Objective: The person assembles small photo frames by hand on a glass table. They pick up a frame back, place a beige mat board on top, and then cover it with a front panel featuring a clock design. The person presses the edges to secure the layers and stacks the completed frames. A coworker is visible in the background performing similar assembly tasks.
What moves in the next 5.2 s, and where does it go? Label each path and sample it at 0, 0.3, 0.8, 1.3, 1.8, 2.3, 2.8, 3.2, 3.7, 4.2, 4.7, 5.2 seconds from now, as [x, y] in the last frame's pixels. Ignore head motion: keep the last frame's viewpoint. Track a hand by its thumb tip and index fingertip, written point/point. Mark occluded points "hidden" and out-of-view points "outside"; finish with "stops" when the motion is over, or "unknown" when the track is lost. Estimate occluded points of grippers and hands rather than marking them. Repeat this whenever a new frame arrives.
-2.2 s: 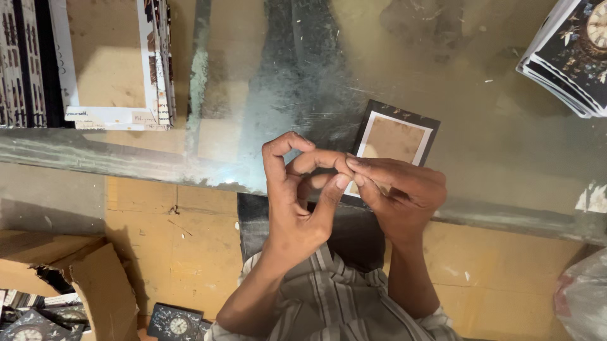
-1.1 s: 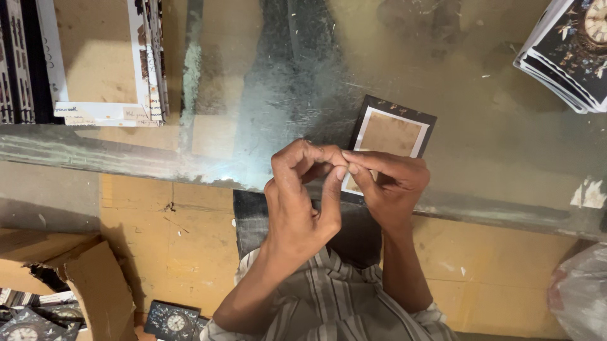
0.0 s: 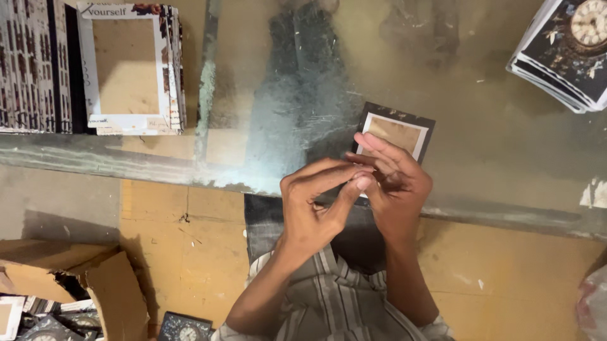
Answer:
clock-print cover board: [393, 144] [393, 144] [371, 173] [370, 180] [375, 186] [200, 40] [125, 79] stops
clock-print cover board: [574, 38] [574, 38] [574, 38] [574, 38] [574, 38] [574, 38] [574, 38] [574, 38] outside outside outside outside
left hand: [362, 177]/[363, 164] [350, 156]/[364, 158] [395, 135]/[375, 109] [388, 141]/[366, 141] [390, 137]/[367, 128] [175, 149]/[177, 139] [249, 172]/[233, 134] [299, 165]/[288, 137] [286, 160]/[283, 142] [275, 156]/[276, 145] [277, 157]/[281, 147] [357, 156]/[335, 36]
right hand: [358, 170]/[371, 137] [364, 174]/[384, 139] [345, 204]/[422, 147] [356, 203]/[428, 145] [347, 221]/[408, 152] [358, 193]/[433, 175] [415, 173]/[468, 141] [527, 59]/[573, 11] [535, 34]/[552, 32] [581, 26]/[582, 30] outside outside

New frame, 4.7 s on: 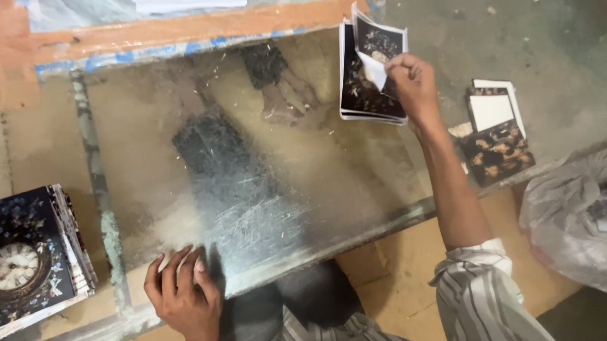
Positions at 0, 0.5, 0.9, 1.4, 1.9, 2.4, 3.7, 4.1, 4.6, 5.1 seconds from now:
clock-print cover board: [381, 52] [364, 172] [274, 253] [233, 226] [223, 197] [227, 212] [245, 224] [230, 204] [239, 207] [243, 237]
left hand: [196, 260]/[197, 250] [251, 232]/[192, 163] [261, 244]/[272, 209] [230, 203]/[243, 168] [227, 196]/[226, 176] [186, 201]/[181, 198] [234, 206]/[239, 184] [219, 203]/[214, 184] [196, 221]/[192, 207] [226, 184]/[211, 194]
right hand: [392, 66]/[385, 70] [415, 76]/[419, 89] [329, 116]/[320, 129] [279, 164]/[261, 145] [264, 174]/[256, 148] [268, 183]/[276, 127] [266, 176]/[259, 138] [257, 179]/[252, 143] [282, 175]/[278, 144] [262, 214]/[248, 174]

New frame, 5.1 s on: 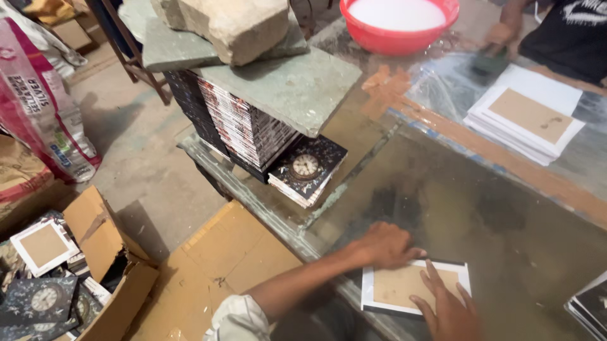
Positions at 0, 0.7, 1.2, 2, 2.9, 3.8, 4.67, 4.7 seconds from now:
clock-print cover board: [415, 288] [424, 293] [421, 301] [424, 304] [440, 301] [426, 299] [401, 295] [400, 293]
left hand: [420, 252]/[399, 247] [431, 272]/[420, 276] [424, 242]/[415, 271] [417, 243]/[426, 261] [435, 252]/[437, 249] [421, 281]/[440, 267] [482, 244]/[499, 230] [483, 254]/[503, 240]
right hand: [412, 300]/[432, 264] [465, 304]/[518, 292] [454, 296]/[458, 282] [484, 289]/[466, 286] [483, 288]/[479, 276] [438, 295]/[454, 265] [418, 286]/[484, 275] [417, 281]/[488, 272]

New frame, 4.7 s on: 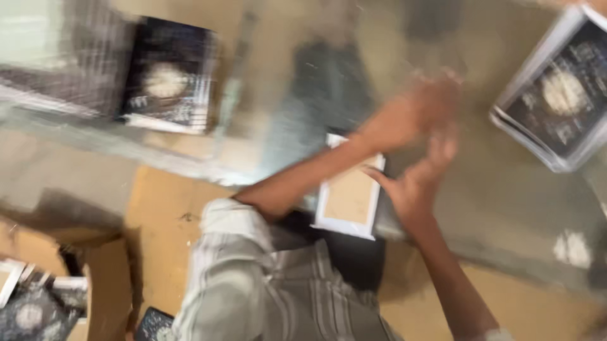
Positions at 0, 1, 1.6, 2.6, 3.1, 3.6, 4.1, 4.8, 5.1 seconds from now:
clock-print cover board: [350, 189] [416, 114] [380, 181] [380, 192] [375, 196] [371, 189] [362, 191] [407, 171] [393, 172]
left hand: [433, 114]/[453, 91] [374, 91]/[373, 93] [368, 130]/[374, 147] [380, 140]/[379, 140] [366, 165]/[402, 145] [431, 112]/[435, 89] [427, 131]/[437, 96] [431, 134]/[411, 128] [415, 150]/[388, 148]
right hand: [366, 171]/[436, 139] [410, 175]/[494, 159] [426, 154]/[409, 155] [427, 162]/[422, 150] [402, 178]/[419, 143] [382, 190]/[396, 155] [372, 195]/[436, 157] [372, 210]/[425, 152] [369, 216]/[416, 159]

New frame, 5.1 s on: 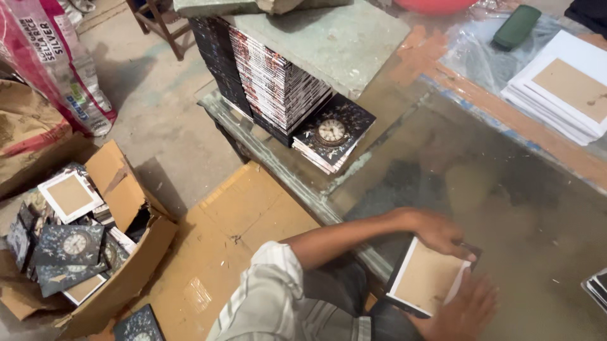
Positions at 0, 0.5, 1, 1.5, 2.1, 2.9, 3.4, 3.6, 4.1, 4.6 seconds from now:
clock-print cover board: [430, 276] [350, 147] [337, 121] [325, 123] stops
clock-print cover board: [598, 288] [598, 288] [598, 288] [598, 288] outside outside outside outside [542, 265] [438, 306]
left hand: [474, 257]/[444, 247] [345, 137]/[355, 119] [352, 160]/[349, 126] [331, 157]/[338, 124] [434, 257]/[446, 239] [440, 253]/[451, 237] [439, 253]/[445, 239] [422, 241]/[421, 228] [475, 246]/[510, 179] [417, 281]/[460, 296]
right hand: [401, 304]/[469, 268] [409, 286]/[481, 271] [433, 290]/[496, 276] outside outside outside outside outside [523, 261]/[528, 250] [483, 328]/[477, 305]

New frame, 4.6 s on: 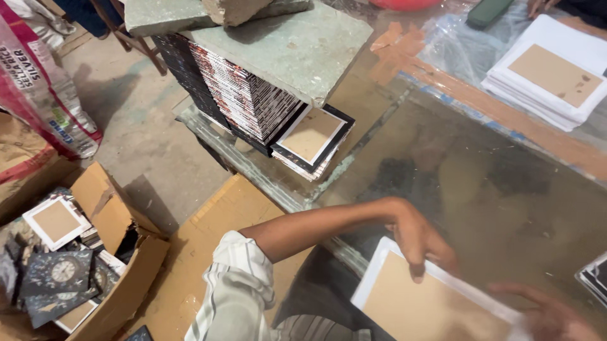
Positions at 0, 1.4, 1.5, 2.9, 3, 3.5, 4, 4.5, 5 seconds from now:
clock-print cover board: [436, 305] [427, 236] [428, 236] [437, 253] [468, 242] [413, 286] [437, 258] [433, 260] [429, 256]
left hand: [410, 282]/[455, 292] [405, 218]/[417, 209] [388, 203]/[394, 194] [458, 224]/[425, 222] [461, 222]/[430, 222] [413, 267]/[460, 256] [416, 238]/[435, 227] [418, 244]/[434, 240] [403, 229]/[404, 214]
right hand: [485, 323]/[477, 299] [430, 243]/[449, 220] [438, 248]/[480, 225] [427, 266]/[520, 252] [471, 270]/[538, 270] [447, 293]/[453, 277] [465, 254]/[471, 242] [436, 261]/[452, 239] [446, 276]/[503, 252]

